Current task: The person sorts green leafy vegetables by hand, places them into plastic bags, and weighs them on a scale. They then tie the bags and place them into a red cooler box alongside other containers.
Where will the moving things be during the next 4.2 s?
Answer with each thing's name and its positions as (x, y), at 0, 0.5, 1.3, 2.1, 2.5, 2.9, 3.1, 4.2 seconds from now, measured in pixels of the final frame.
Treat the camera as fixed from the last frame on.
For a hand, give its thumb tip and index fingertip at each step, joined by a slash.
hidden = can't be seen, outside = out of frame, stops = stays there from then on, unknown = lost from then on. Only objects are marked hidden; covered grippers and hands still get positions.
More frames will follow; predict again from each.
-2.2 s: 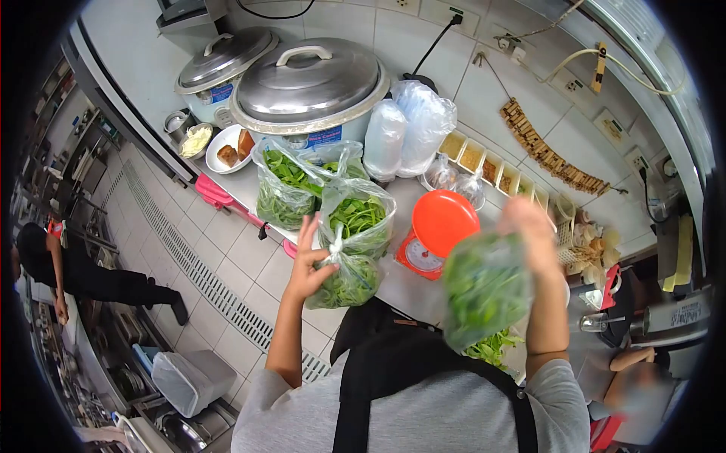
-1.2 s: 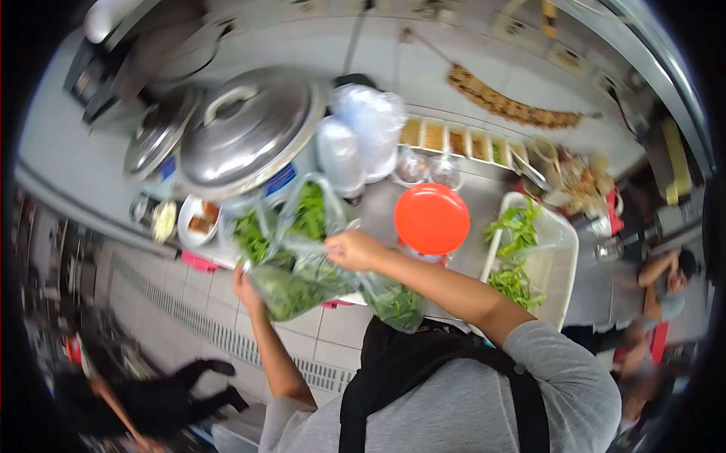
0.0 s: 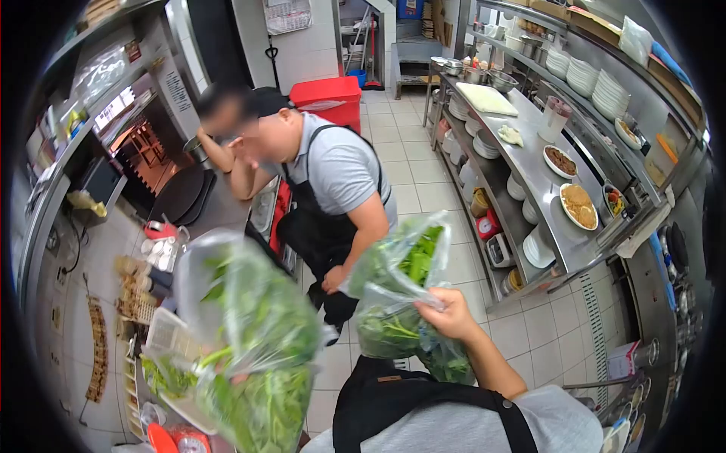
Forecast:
red cooler lid: (326, 89) (326, 89) (326, 89) (326, 89) (324, 99) (327, 103) (327, 95) (322, 58)
tied bag of greens: (447, 360) (491, 184) (445, 94) (382, 70) (376, 71) (371, 73) (367, 72) (350, 78)
tied bag of greens: (261, 405) (427, 146) (423, 88) (362, 75) (355, 75) (348, 77) (346, 74) (335, 77)
open bag of leafy greens: (403, 283) (480, 135) (419, 74) (359, 67) (356, 71) (354, 70) (354, 67) (341, 71)
clear bag of green stalks: (250, 300) (435, 121) (393, 96) (347, 83) (344, 87) (339, 86) (338, 83) (325, 87)
left hand: (258, 312)/(274, 300) (415, 124)/(423, 124) (413, 87)/(414, 88) (359, 55)/(359, 55) (317, 98)/(322, 107) (317, 98)/(325, 104) (317, 85)/(326, 94) (315, 48)/(324, 57)
right hand: (417, 306)/(424, 312) (480, 153)/(480, 157) (421, 92)/(419, 93) (367, 76)/(370, 80) (361, 76)/(363, 79) (355, 75)/(356, 78) (352, 72)/(353, 75) (337, 77)/(337, 80)

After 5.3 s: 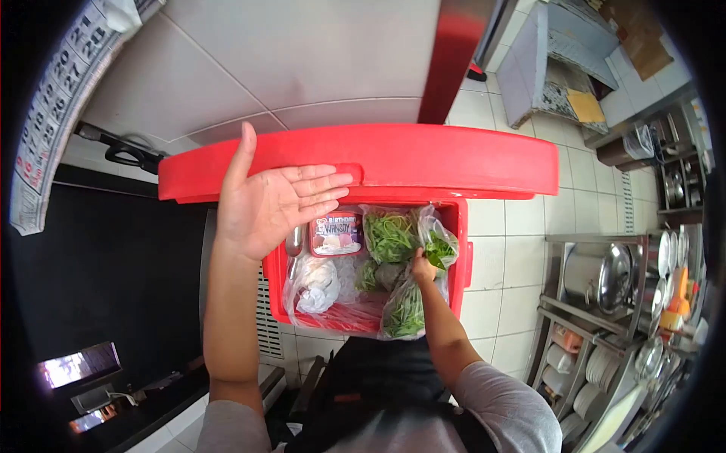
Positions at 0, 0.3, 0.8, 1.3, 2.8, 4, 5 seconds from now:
red cooler lid: (357, 161) (359, 136) (331, 156) (338, 157) (344, 156) (346, 156) (352, 158)
tied bag of greens: (404, 310) (422, 299) (409, 290) stops
open bag of leafy greens: (437, 243) (439, 233) (414, 242) stops
clear bag of green stalks: (389, 236) (398, 230) (398, 230) (398, 230) (403, 225) (385, 235) (398, 226)
left hand: (239, 124)/(333, 167) (261, 103)/(329, 129) (256, 110)/(329, 135) (371, 245)/(368, 241) (391, 251)/(372, 239) (381, 263)/(353, 247) (393, 218)/(393, 220)
right hand: (419, 243)/(422, 249) (431, 235)/(436, 239) (410, 237)/(444, 221) (394, 144)/(395, 108) (388, 145)/(391, 108) (393, 146)/(395, 106) (401, 169)/(394, 125)

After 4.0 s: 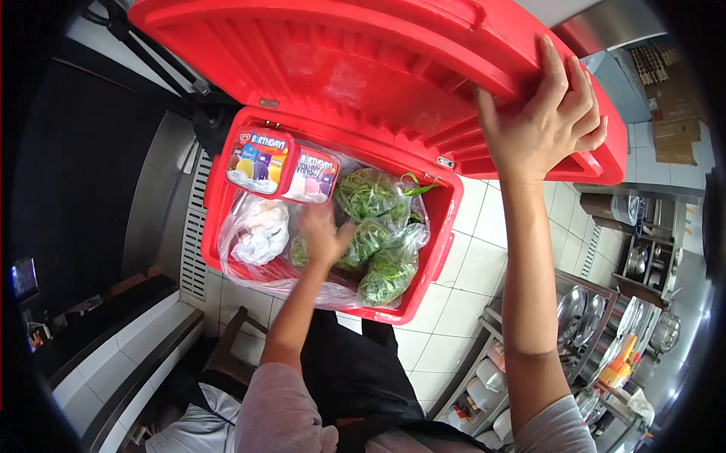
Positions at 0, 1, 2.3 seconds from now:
red cooler lid: (380, 74) (409, 78) (459, 276)
left hand: (353, 227)/(326, 197) (379, 178)/(377, 180) (383, 416)/(398, 436)
right hand: (480, 80)/(538, 33) (494, 113)/(539, 50) (474, 313)/(514, 283)

